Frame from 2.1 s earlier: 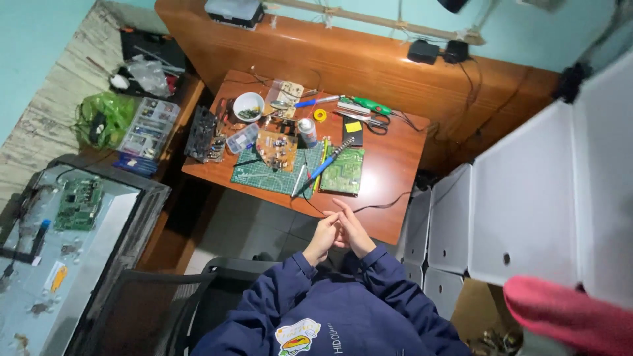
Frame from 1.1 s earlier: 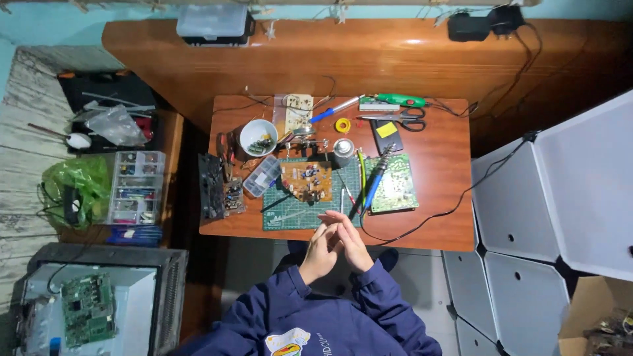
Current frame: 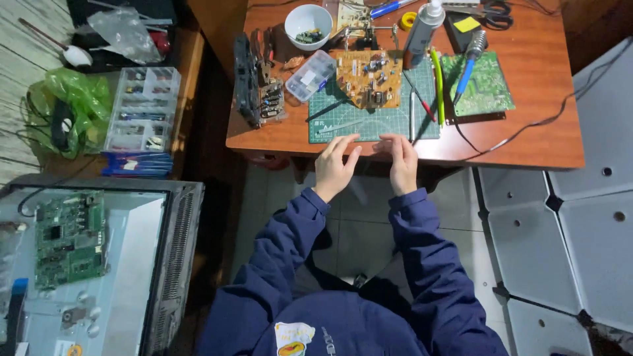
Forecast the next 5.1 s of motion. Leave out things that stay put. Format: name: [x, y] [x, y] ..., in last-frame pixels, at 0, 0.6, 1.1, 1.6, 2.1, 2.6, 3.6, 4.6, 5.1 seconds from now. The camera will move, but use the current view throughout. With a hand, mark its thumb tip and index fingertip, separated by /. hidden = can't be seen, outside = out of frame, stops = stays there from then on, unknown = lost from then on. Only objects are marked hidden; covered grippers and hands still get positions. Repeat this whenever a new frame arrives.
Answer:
left hand: [359, 150]/[359, 139] [362, 145]/[357, 133] [356, 134]/[351, 125] [370, 123]/[364, 118] [363, 99]/[366, 94] [359, 107]/[358, 100] [349, 117]/[347, 112] [351, 119]/[344, 114] [354, 121]/[342, 117]
right hand: [396, 140]/[379, 137] [390, 139]/[384, 138] [389, 131]/[380, 137] [379, 129]/[374, 138] [381, 118]/[388, 133] [399, 115]/[383, 138] [369, 123]/[377, 137] [378, 118]/[380, 131] [377, 118]/[378, 127]

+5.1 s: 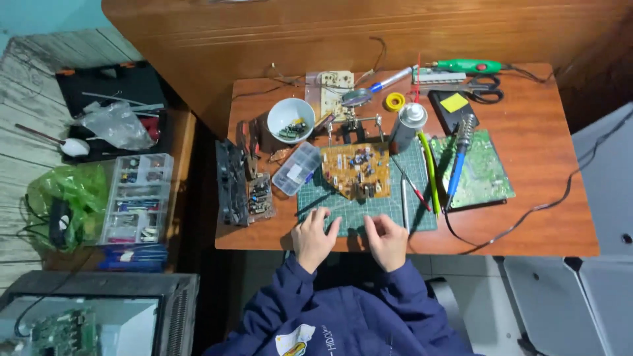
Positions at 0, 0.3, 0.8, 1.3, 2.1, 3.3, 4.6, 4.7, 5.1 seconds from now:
left hand: [341, 222]/[328, 219] [343, 226]/[331, 216] [341, 222]/[327, 224] [342, 226]/[328, 233] [334, 220]/[324, 232] [332, 220]/[323, 230] [340, 220]/[335, 213] [340, 217]/[335, 209] [341, 211]/[341, 206]
right hand: [366, 219]/[368, 227] [370, 221]/[371, 231] [365, 224]/[371, 238] [369, 228]/[374, 241] [364, 229]/[366, 238] [358, 231]/[360, 237] [357, 243]/[377, 261] [357, 241]/[377, 260] [357, 236]/[378, 256]

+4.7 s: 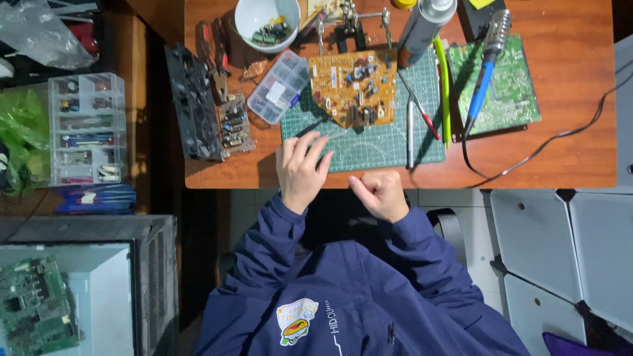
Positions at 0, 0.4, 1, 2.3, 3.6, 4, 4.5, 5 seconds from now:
silver craft knife: [410, 133] [410, 133] [410, 133] [392, 155] [379, 171] [378, 172] [380, 177] [372, 180]
thin silvery strip: [324, 140] [324, 142] [324, 145] [329, 146] [333, 146] [332, 147] [335, 147] hidden
left hand: [332, 150]/[326, 141] [333, 142]/[334, 136] [331, 148]/[335, 142] [335, 148]/[336, 143] [341, 147]/[336, 148] stops
right hand: [351, 178]/[374, 198] [351, 172]/[375, 194] [402, 144]/[404, 144] [393, 157]/[385, 142] [365, 156]/[370, 159] [364, 157]/[371, 160] [364, 159]/[368, 162] [359, 162]/[361, 168]

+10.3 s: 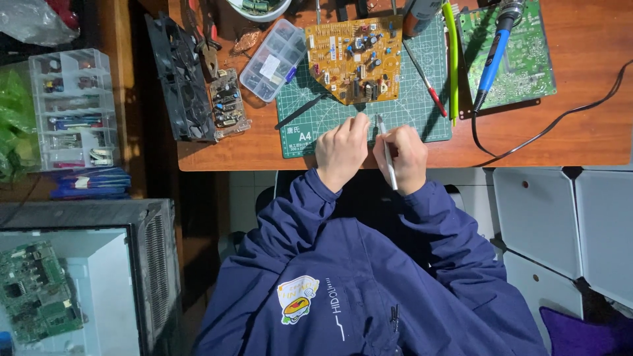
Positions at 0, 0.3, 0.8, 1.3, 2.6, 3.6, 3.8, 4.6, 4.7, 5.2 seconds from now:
silver craft knife: [388, 154] [387, 155] [389, 154] [392, 153] [374, 163] [368, 160] [368, 159] [368, 158] [370, 159] [368, 154]
left hand: [369, 123]/[362, 127] [370, 123]/[363, 126] [372, 123]/[365, 127] [370, 124]/[362, 128] [348, 131]/[342, 136] stops
right hand: [382, 136]/[386, 143] [383, 137]/[386, 143] [384, 135]/[387, 141] [385, 133]/[388, 138] [360, 144]/[367, 155] [360, 142]/[365, 152] [359, 141]/[365, 152] [356, 141]/[363, 150] stops

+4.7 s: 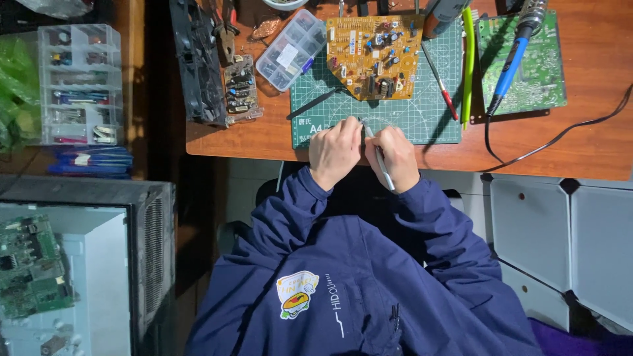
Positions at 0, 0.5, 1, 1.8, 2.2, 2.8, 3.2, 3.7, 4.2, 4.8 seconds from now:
silver craft knife: [379, 156] [377, 151] [405, 153] [402, 157] [401, 157] [404, 158] [399, 155] [415, 157] [408, 155] [407, 159]
thin silvery strip: hidden hidden [368, 126] hidden hidden hidden [390, 120] [384, 121] [386, 123] hidden
left hand: [360, 127]/[354, 133] [361, 129]/[354, 135] [370, 130]/[363, 136] [390, 122]/[383, 127] [388, 124]/[384, 131] [389, 126]/[385, 130] [389, 126]/[383, 129] [384, 124]/[378, 127] [386, 128]/[382, 130] [384, 129]/[381, 132]
right hand: [368, 138]/[374, 147] [367, 135]/[374, 144] [397, 136]/[401, 144] [397, 140]/[399, 149] [398, 143]/[398, 149] [401, 143]/[401, 149] [394, 143]/[394, 148] [404, 140]/[405, 140] [399, 139]/[400, 138] [402, 142]/[403, 143]

